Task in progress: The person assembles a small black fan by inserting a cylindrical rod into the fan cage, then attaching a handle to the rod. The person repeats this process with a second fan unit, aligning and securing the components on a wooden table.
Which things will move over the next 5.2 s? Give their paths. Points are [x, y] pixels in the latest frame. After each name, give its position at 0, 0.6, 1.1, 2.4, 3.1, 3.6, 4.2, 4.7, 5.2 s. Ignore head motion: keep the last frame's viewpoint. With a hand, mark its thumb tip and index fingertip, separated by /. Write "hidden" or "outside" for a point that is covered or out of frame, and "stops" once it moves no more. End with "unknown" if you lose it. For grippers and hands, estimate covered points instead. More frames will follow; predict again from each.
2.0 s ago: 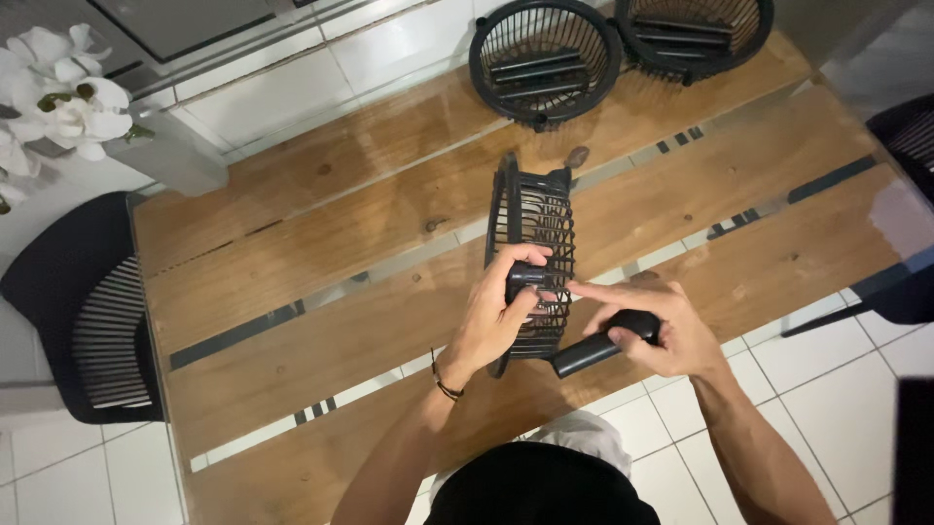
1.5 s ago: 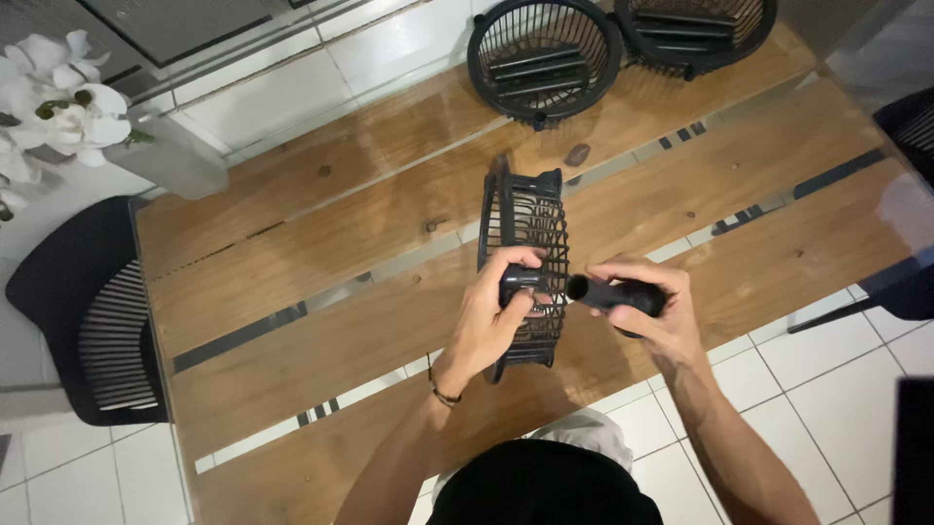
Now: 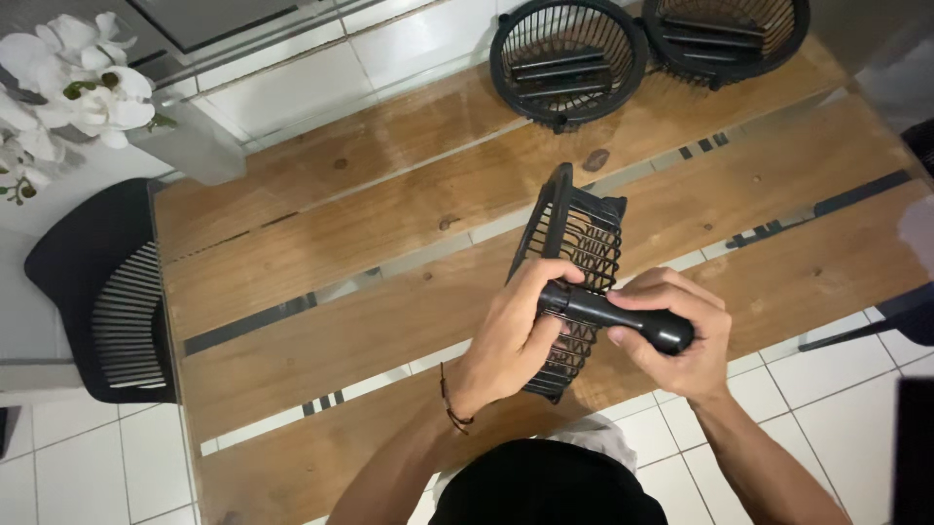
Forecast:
round black plastic cage basket: [569, 281] [535, 309] [536, 357] [488, 234] [492, 225] [493, 236] [496, 240] [505, 290] [507, 290]
short black leg with flared foot: [628, 316] [596, 308] [585, 313] [582, 237] [564, 269] [548, 268] [546, 271] [529, 345] [524, 341]
left hand: [549, 315]/[573, 270] [509, 275]/[546, 238] [524, 321]/[570, 320] [499, 303]/[485, 266] [505, 317]/[503, 288] [439, 240]/[405, 231] [434, 237]/[395, 226] [436, 257]/[421, 241] [436, 253]/[415, 225]
right hand: [613, 329]/[620, 301] [599, 315]/[585, 298] [625, 285]/[603, 311] [618, 240]/[607, 249] [569, 225]/[577, 217] [558, 237]/[587, 223] [563, 245]/[596, 218] [504, 218]/[508, 192] [501, 219]/[526, 209]

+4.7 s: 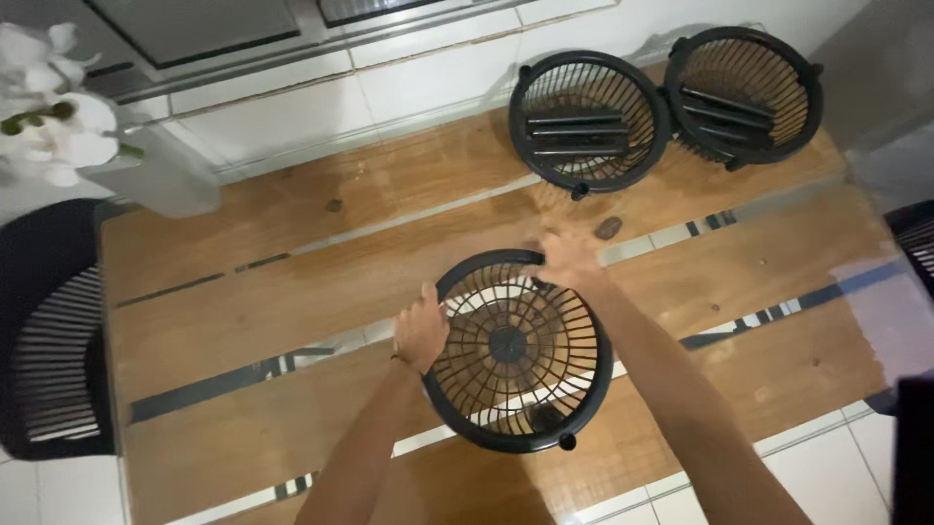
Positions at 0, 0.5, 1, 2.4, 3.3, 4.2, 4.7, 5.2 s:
round black plastic cage basket: [515, 349] [516, 347] [526, 353] [480, 346] [488, 336] stops
black cylindrical rod: [578, 150] [578, 150] [578, 150] [578, 150] [578, 150] [615, 129] [653, 243] [643, 396]
left hand: [444, 310]/[428, 291] [447, 308]/[426, 276] [467, 324]/[441, 282] [419, 356]/[398, 343] [590, 205]/[586, 179] [605, 144]/[609, 124] [660, 224]/[666, 177] [663, 378]/[647, 320]
right hand: [524, 275]/[528, 246] [516, 272]/[542, 262] [458, 345]/[395, 330] [560, 360]/[570, 334] [656, 213]/[660, 197] [635, 155]/[642, 122] [656, 278]/[651, 257] [616, 429]/[633, 392]

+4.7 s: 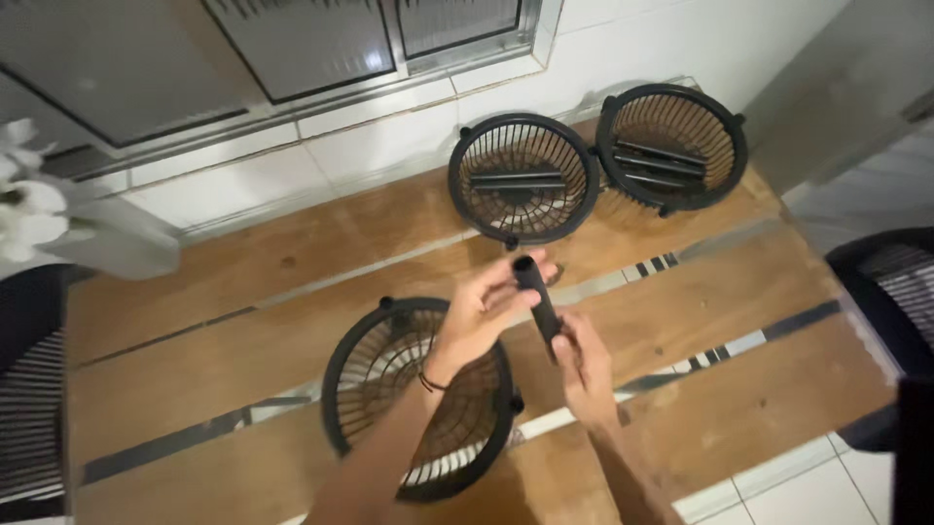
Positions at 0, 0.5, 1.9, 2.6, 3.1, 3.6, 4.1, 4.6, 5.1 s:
round black plastic cage basket: [419, 397] [419, 397] [458, 393] [518, 451] [498, 474] [494, 455] [507, 462] stops
black cylindrical rod: [541, 309] [520, 467] [545, 430] [548, 458] [544, 489] [551, 506] [609, 516] [625, 486] [640, 487]
left hand: [535, 296]/[540, 251] [519, 454]/[509, 395] [394, 369]/[370, 335] [455, 410]/[449, 361] [480, 462]/[479, 406] [493, 453]/[458, 399] [506, 466]/[483, 412] [519, 468]/[496, 414] [562, 467]/[519, 416]
right hand: [558, 339]/[555, 317] [511, 497]/[530, 458] [558, 472]/[552, 444] [556, 496]/[554, 452] [543, 503]/[545, 450] [545, 504]/[533, 442] [575, 501]/[517, 440] [581, 474]/[571, 430] [593, 475]/[585, 428]

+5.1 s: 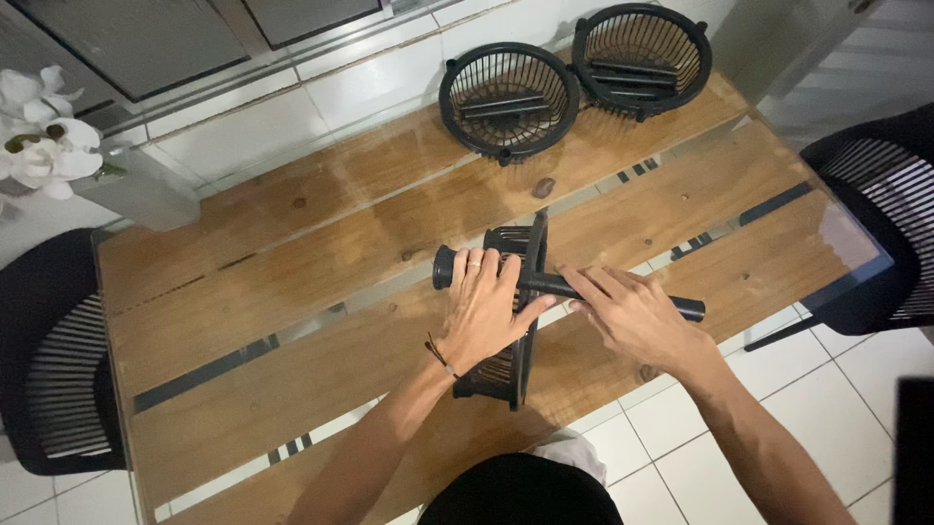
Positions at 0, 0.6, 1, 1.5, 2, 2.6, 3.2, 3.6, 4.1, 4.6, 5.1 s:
round black plastic cage basket: [506, 309] [495, 300] [497, 299] [508, 293] [491, 296] [481, 262] [474, 272] [463, 270] stops
black cylindrical rod: [614, 296] [615, 288] [615, 293] [620, 302] [601, 290] [426, 236] [380, 286] [370, 283] stops
black cylindrical rod: [505, 112] [505, 112] [505, 112] [505, 112] [505, 112] [505, 112] [505, 112] [505, 112] [505, 112] [495, 132] [496, 127]
left hand: [552, 301]/[512, 270] [532, 292]/[512, 267] [530, 295]/[514, 276] [538, 302]/[524, 282] [520, 290]/[503, 262] [422, 267]/[404, 264] [395, 309]/[389, 311] [472, 263]/[469, 247] [492, 183]/[480, 156] [496, 186]/[483, 159] [505, 170]/[490, 145]
right hand: [578, 308]/[568, 269] [575, 299]/[579, 270] [564, 300]/[580, 277] [563, 307]/[594, 295] [546, 297]/[561, 269] [517, 349]/[511, 321] [510, 357]/[495, 328] [523, 239]/[516, 206] [518, 142]/[508, 124] [515, 144]/[509, 133] [505, 156]/[515, 139]

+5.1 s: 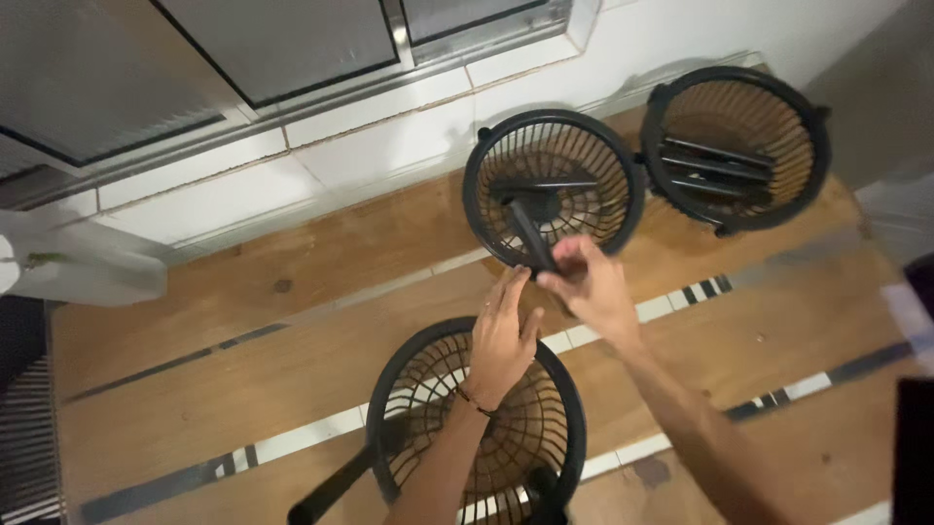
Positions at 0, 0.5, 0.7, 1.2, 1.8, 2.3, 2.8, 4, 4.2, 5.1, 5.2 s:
round black plastic cage basket: [476, 426] [476, 426] [478, 403] [485, 442] outside outside outside outside outside [443, 438] [439, 430]
black cylindrical rod: [333, 487] [333, 487] [351, 435] [331, 416] [511, 478] outside outside outside outside [471, 326] [449, 316]
black cylindrical rod: [536, 248] [563, 422] [560, 509] outside outside outside outside outside outside [331, 472] [316, 474]
left hand: [541, 305]/[524, 267] [541, 490]/[520, 441] [520, 520]/[516, 481] outside/[487, 522] outside/[429, 520] outside/[441, 509] outside/[454, 497] outside outside [367, 437]/[351, 419] [362, 437]/[346, 418]
right hand: [542, 277]/[558, 256] [564, 433]/[577, 407] [569, 501]/[576, 476] outside outside outside outside outside outside outside/[482, 502] [493, 517]/[476, 495]

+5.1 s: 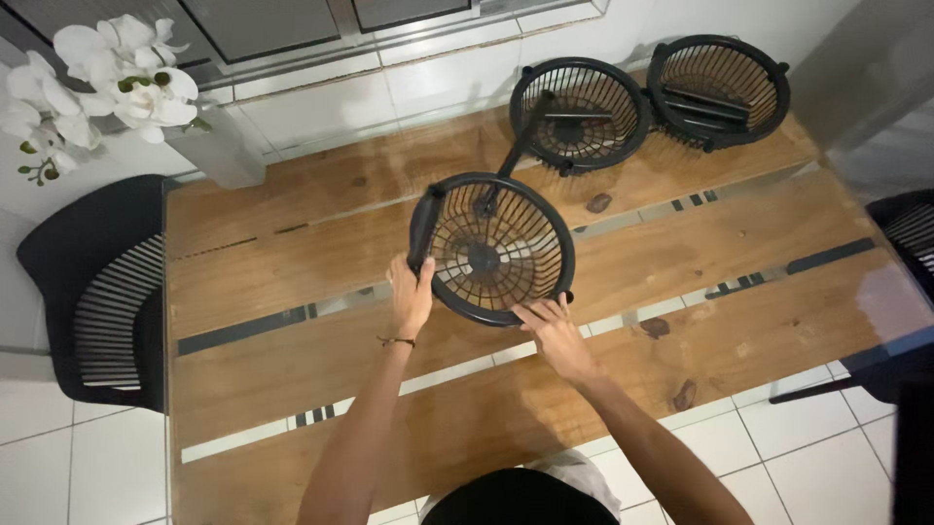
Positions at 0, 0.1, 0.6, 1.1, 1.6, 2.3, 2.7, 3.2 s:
round black plastic cage basket: [492, 251] [488, 251] [472, 240] [472, 240] [472, 240] [472, 240] [468, 250] [484, 269]
black cylindrical rod: [525, 136] [509, 135] [478, 123] [478, 123] [478, 123] [478, 123] [476, 134] [561, 192]
black cylindrical rod: [423, 230] [409, 241] [384, 249] [384, 249] [384, 249] [384, 249] [379, 259] [401, 201]
black cylindrical rod: [575, 117] [575, 117] [575, 117] [575, 117] [575, 117] [559, 152] [514, 259] [495, 322]
left hand: [432, 259]/[416, 258] [425, 266]/[410, 265] [489, 315]/[491, 291] [543, 218]/[532, 187] [557, 186]/[546, 154] [534, 218]/[523, 185] [505, 320]/[520, 293] [455, 334]/[433, 316]
right hand: [524, 329]/[516, 308] [523, 327]/[511, 308] [514, 317]/[501, 293] [573, 207]/[571, 185] [579, 153]/[574, 125] [567, 167]/[569, 152] [537, 273]/[535, 252] [520, 338]/[519, 316]

